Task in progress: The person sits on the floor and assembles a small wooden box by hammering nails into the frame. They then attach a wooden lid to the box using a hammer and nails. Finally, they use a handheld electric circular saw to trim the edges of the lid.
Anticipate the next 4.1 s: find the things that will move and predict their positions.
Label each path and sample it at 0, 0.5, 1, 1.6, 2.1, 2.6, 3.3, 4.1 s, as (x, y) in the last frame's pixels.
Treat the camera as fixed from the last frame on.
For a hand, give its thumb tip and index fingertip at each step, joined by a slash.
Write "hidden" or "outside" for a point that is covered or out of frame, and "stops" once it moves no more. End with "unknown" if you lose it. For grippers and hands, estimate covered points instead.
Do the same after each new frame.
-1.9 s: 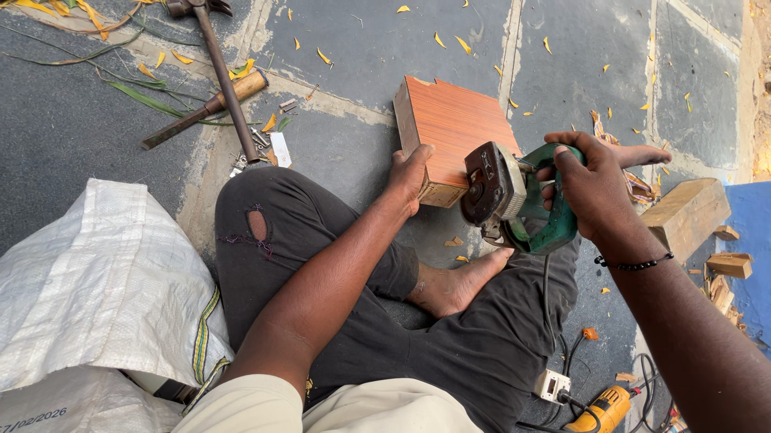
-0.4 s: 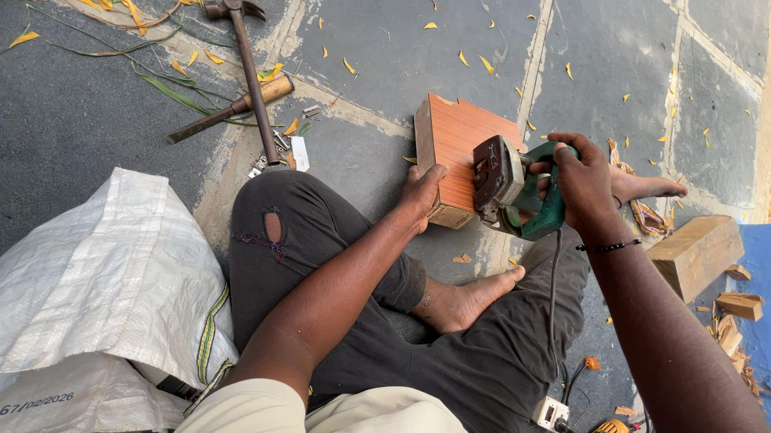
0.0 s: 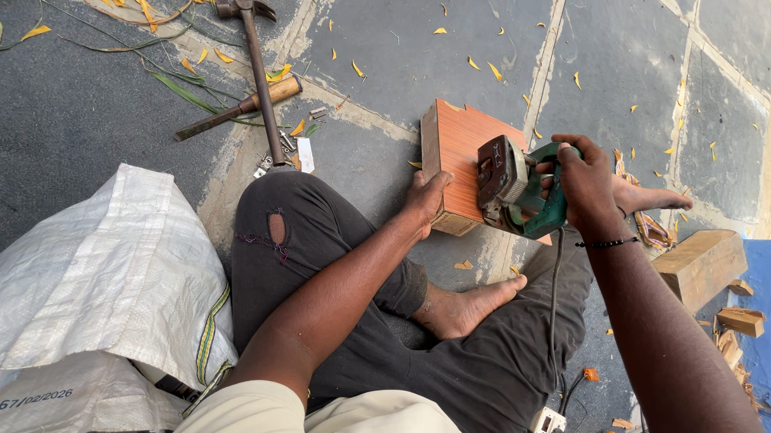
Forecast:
green electric circular saw: (520, 185) (515, 175) (509, 161) (507, 154) (506, 165) (517, 177) (522, 168) (527, 159)
small wooden box with reddish lid: (449, 167) (447, 167) (444, 168) (444, 170) (436, 175) (446, 176) (453, 181) (456, 184)
reddish laminate sheet piece: (504, 147) (508, 183) (504, 193) (505, 201) (485, 207) (512, 212) (519, 217) (520, 220)
left hand: (451, 178)/(432, 174) (448, 177)/(432, 174) (445, 179)/(428, 175) (444, 179)/(423, 177) (443, 181)/(422, 182) (446, 179)/(440, 183) (451, 184)/(450, 187) (456, 186)/(449, 185)
right hand: (563, 149)/(551, 140) (555, 138)/(544, 129) (548, 120)/(537, 115) (546, 115)/(537, 109) (547, 134)/(539, 124) (557, 143)/(553, 131) (568, 132)/(564, 119) (579, 124)/(576, 111)

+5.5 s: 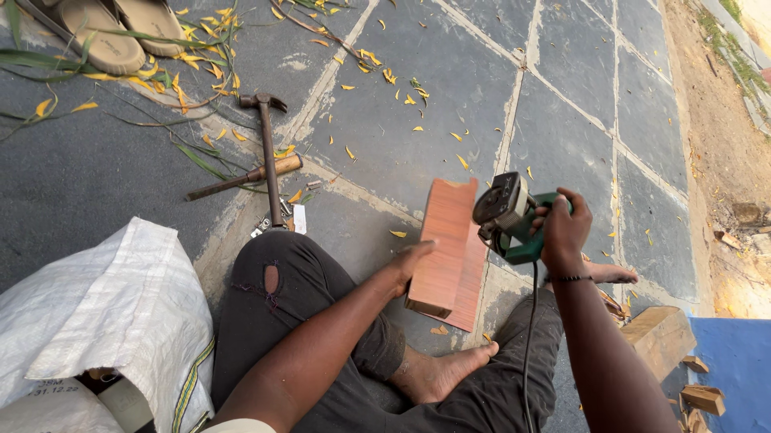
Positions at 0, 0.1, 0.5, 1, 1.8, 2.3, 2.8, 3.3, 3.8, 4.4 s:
green electric circular saw: (516, 218) (516, 226) (527, 254) (497, 266) (507, 274) (501, 273) (502, 274) (511, 284) (517, 300) (502, 282)
small wooden box with reddish lid: (442, 248) (436, 235) (433, 213) (428, 220) (416, 203) (425, 221) (413, 231) (404, 216) (426, 224) (424, 235)
left hand: (437, 244)/(443, 253) (429, 229)/(446, 240) (412, 210)/(442, 213) (407, 217)/(440, 218) (390, 203)/(432, 215) (407, 219)/(447, 232) (391, 223)/(423, 237) (382, 213)/(422, 221) (398, 214)/(436, 222) (398, 225)/(432, 234)
right hand: (560, 198)/(555, 188) (569, 212)/(564, 202) (583, 277)/(574, 260) (539, 292)/(535, 275) (539, 299)/(537, 284) (534, 297)/(523, 287) (534, 300)/(524, 287) (538, 311)/(529, 289) (544, 327)/(534, 300) (529, 308)/(518, 293)

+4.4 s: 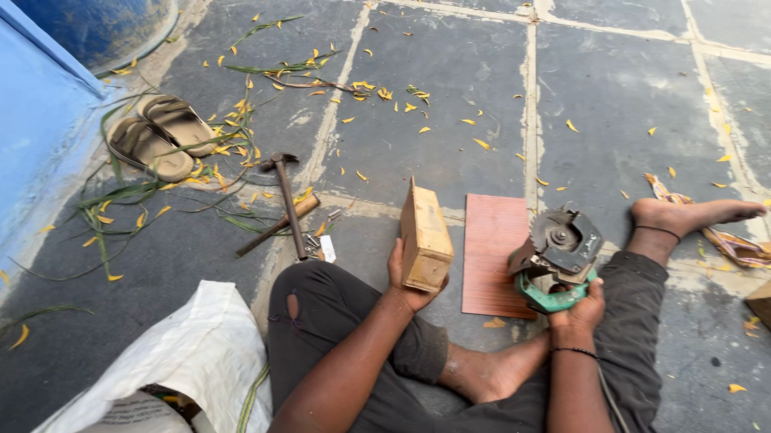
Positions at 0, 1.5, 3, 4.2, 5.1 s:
green electric circular saw: (558, 259) (549, 249) (548, 249) (479, 271) (477, 261)
small wooden box with reddish lid: (425, 237) (422, 235) (430, 229) (430, 200) (433, 198)
left hand: (396, 235)/(435, 233) (401, 246)/(434, 246) (418, 239)/(436, 239) (434, 217)/(405, 197) (438, 217)/(409, 196)
right hand: (600, 279)/(581, 265) (596, 271)/(575, 265) (596, 266)/(576, 263) (500, 241)/(499, 226) (496, 228)/(496, 214)

